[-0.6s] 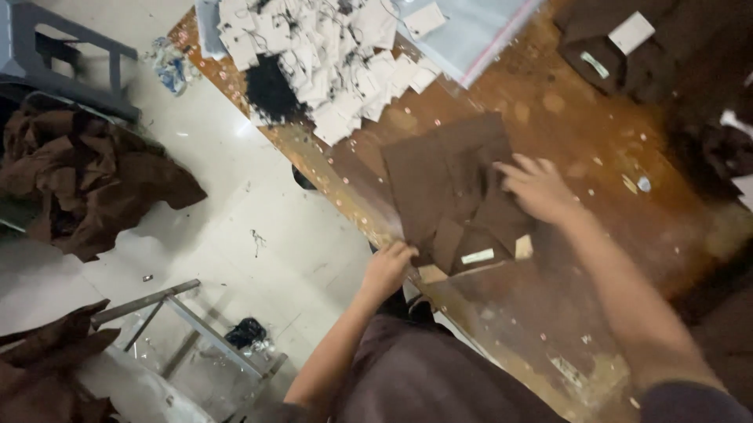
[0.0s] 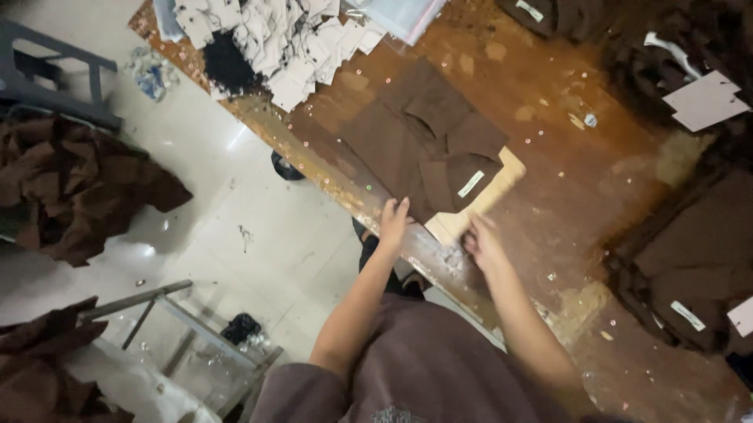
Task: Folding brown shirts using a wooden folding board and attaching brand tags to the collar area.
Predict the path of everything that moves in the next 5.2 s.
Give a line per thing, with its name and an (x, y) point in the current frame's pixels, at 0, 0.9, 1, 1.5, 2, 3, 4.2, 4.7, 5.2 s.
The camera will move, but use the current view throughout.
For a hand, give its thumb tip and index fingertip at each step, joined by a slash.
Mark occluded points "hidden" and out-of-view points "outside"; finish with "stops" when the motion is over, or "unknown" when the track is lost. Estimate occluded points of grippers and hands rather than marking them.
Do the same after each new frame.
folded brown shirt: (424, 143) (414, 119) (414, 119) (420, 123) (420, 123) (420, 123) (420, 123) (418, 121) (414, 117)
wooden folding board: (468, 194) (547, 128) stops
white brand tag with string: outside outside outside outside (382, 31) (394, 124) (423, 224) (451, 222) (442, 227)
left hand: (406, 203)/(400, 203) (350, 112)/(345, 110) (348, 85)/(342, 85) outside (378, 37)/(372, 33) (402, 136)/(402, 134) (409, 209)/(419, 212) (409, 178)/(411, 176) (408, 176)/(400, 177)
right hand: (474, 220)/(474, 224) (504, 167)/(531, 180) (445, 122)/(475, 120) (417, 124)/(433, 102) (415, 119)/(439, 93) (414, 153)/(421, 145) (463, 182)/(464, 183) (416, 192)/(412, 192) (407, 189)/(405, 187)

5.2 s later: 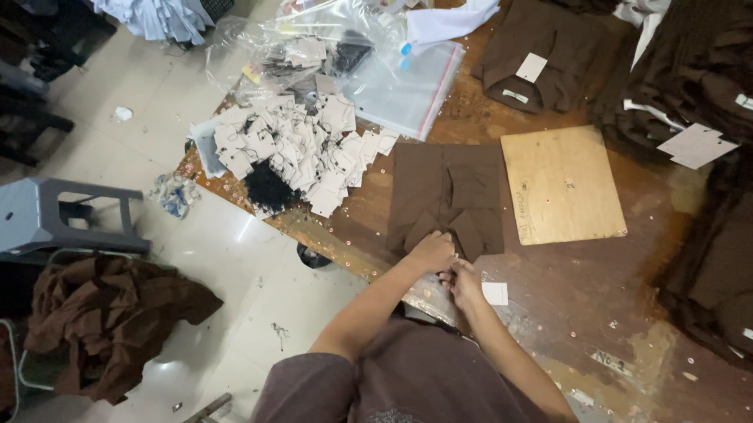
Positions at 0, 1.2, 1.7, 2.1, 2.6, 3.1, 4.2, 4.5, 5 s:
folded brown shirt: (446, 201) (450, 200) (450, 200) (450, 200) (450, 200) (450, 200) (465, 168) (456, 219) (543, 258)
white brand tag with string: (494, 294) (467, 291) (448, 281) (444, 284) (445, 284) (445, 282) (460, 190) (450, 239) (527, 288)
left hand: (456, 256)/(446, 256) (448, 235)/(447, 223) (460, 258)/(469, 236) (460, 258)/(472, 237) (461, 259)/(470, 238) (467, 256)/(467, 247) (435, 224)/(441, 205) (422, 236)/(414, 221) (534, 268)/(495, 238)
right hand: (453, 264)/(450, 262) (465, 278)/(464, 276) (465, 261)/(463, 261) (464, 260)/(462, 260) (462, 260)/(460, 260) (465, 260)/(464, 264) (478, 222)/(487, 207) (479, 252)/(495, 245) (583, 265)/(592, 273)

